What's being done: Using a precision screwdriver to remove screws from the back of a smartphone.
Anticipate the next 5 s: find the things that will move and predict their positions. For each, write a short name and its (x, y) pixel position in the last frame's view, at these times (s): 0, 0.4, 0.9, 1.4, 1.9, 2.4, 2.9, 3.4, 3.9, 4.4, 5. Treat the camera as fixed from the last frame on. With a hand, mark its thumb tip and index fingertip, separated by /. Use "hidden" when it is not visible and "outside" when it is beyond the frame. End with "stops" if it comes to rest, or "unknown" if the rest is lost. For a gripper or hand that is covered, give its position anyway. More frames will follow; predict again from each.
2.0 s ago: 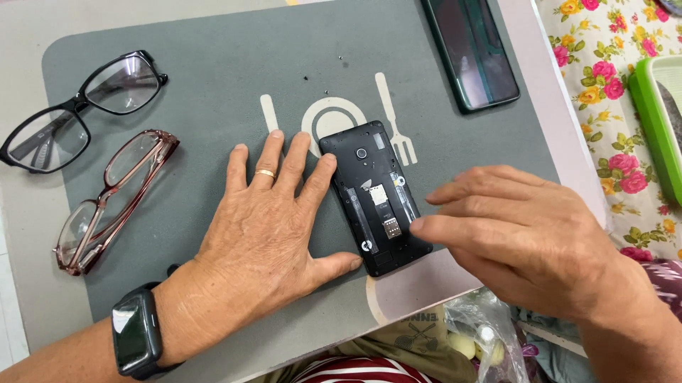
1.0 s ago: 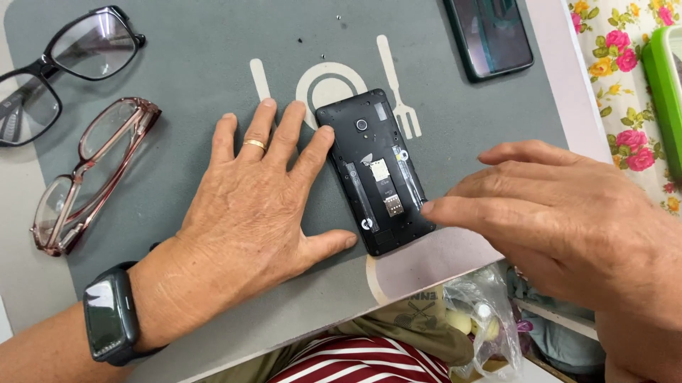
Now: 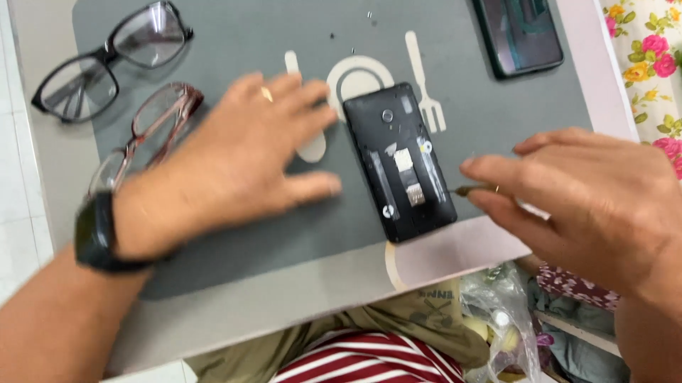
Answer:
brass precision screwdriver: (492, 191) (494, 184) (495, 192) (493, 193) (505, 193) (504, 195) (499, 187) (501, 170) (511, 187) stops
left hand: (337, 192)/(336, 116) (323, 156)/(316, 115) (318, 154)/(305, 122) (314, 155)/(288, 138) (319, 160)/(311, 117) (318, 162)/(320, 104) stops
right hand: (466, 189)/(469, 166) (489, 173)/(468, 141) (499, 192)/(467, 163) (490, 195)/(464, 176) (480, 183)/(479, 167) (497, 191)/(475, 173) (483, 179)/(474, 161) (489, 173)/(478, 140) (494, 182)/(494, 160) (491, 174)/(492, 167) (488, 176)/(485, 168)

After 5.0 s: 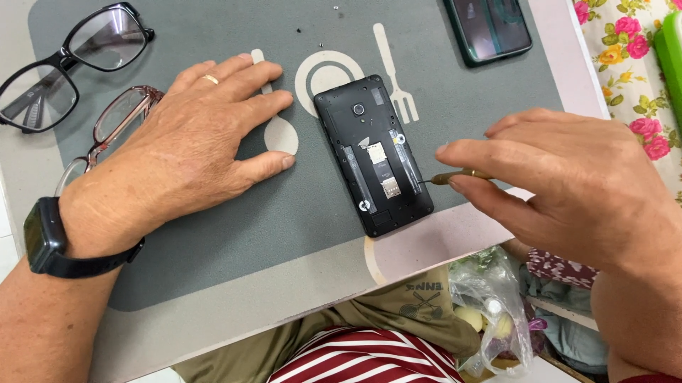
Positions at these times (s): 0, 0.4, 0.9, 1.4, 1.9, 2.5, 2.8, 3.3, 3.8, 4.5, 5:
brass precision screwdriver: (471, 173) (463, 170) (483, 73) outside outside (377, 10) (449, 109) (448, 183) (450, 182) (434, 156) (422, 144)
left hand: (286, 162)/(289, 105) (286, 162)/(289, 107) (287, 161)/(289, 105) (288, 162)/(288, 108) (288, 164)/(288, 109) (285, 163)/(290, 104) (284, 160)/(283, 114) (286, 157)/(286, 114) (295, 167)/(293, 119) (293, 171)/(293, 117) (289, 170)/(286, 124)
right hand: (453, 167)/(448, 159) (461, 170)/(430, 158) (476, 91)/(480, 31) outside outside (369, 3)/outside (456, 105)/(465, 56) (449, 180)/(463, 140) (453, 177)/(470, 139) (439, 148)/(453, 114) (427, 136)/(439, 102)

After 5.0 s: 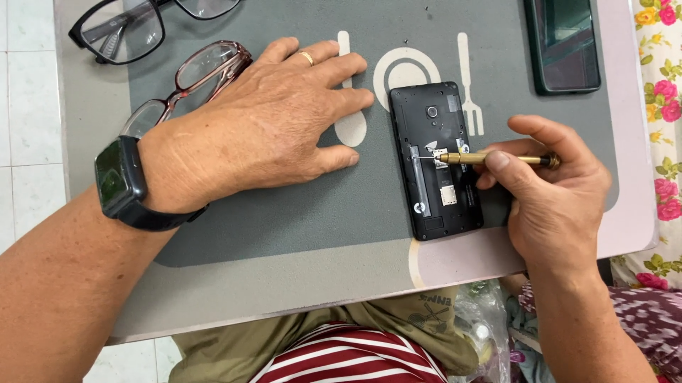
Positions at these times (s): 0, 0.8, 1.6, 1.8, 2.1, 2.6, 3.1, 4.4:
brass precision screwdriver: (486, 159) (484, 161) (484, 163) (486, 165) (485, 170) (461, 171) (456, 153) (433, 157)
right hand: (493, 152)/(513, 121) (487, 156)/(509, 123) (487, 160)/(513, 126) (485, 166)/(518, 126) (484, 172)/(510, 136) (476, 172)/(458, 159) (453, 150)/(426, 116) (452, 162)/(416, 130)

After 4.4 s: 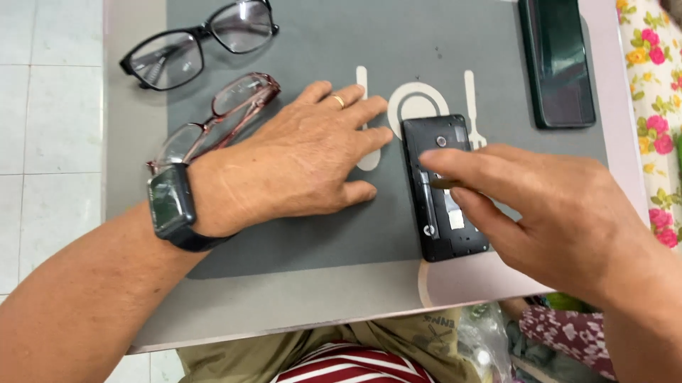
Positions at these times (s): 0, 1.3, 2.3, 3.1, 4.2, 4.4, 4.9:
brass precision screwdriver: (444, 184) (466, 171) (435, 183) stops
left hand: (368, 192)/(376, 144) (390, 206)/(413, 152) (390, 208)/(412, 151) (390, 206)/(421, 144) (389, 207)/(411, 152) stops
right hand: (461, 190)/(430, 160) (443, 174)/(425, 126) (444, 168)/(423, 143) (460, 177)/(396, 156) (430, 166)/(432, 148) (463, 160)/(423, 149) (441, 154)/(431, 151)

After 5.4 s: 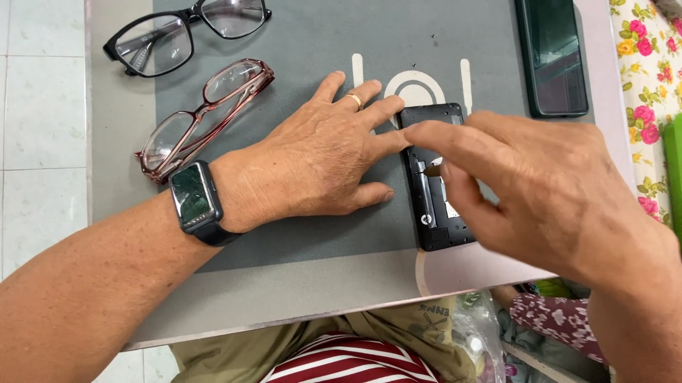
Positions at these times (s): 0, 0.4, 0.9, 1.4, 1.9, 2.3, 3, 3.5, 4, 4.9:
brass precision screwdriver: (435, 170) (431, 173) (436, 172) (440, 171) (443, 171) (440, 171) (434, 172) (455, 166) (464, 162) (444, 171)
right hand: (467, 149)/(413, 137) (456, 170)/(400, 153) (438, 157)/(406, 142) (454, 184)/(404, 173) (450, 170)/(481, 172) (427, 160)/(439, 161) (437, 150)/(430, 137) (463, 186)/(418, 107) (441, 152)/(429, 118) (450, 165)/(461, 163)

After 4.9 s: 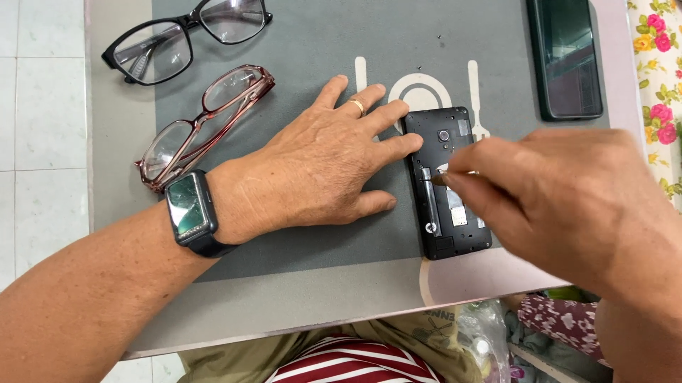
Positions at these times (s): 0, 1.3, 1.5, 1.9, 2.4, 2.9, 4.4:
right hand: (453, 173)/(465, 171) (456, 166)/(433, 177) (432, 208)/(405, 168) (445, 169)/(417, 153) (453, 208)/(406, 193) (450, 178)/(423, 165) (467, 159)/(413, 148)

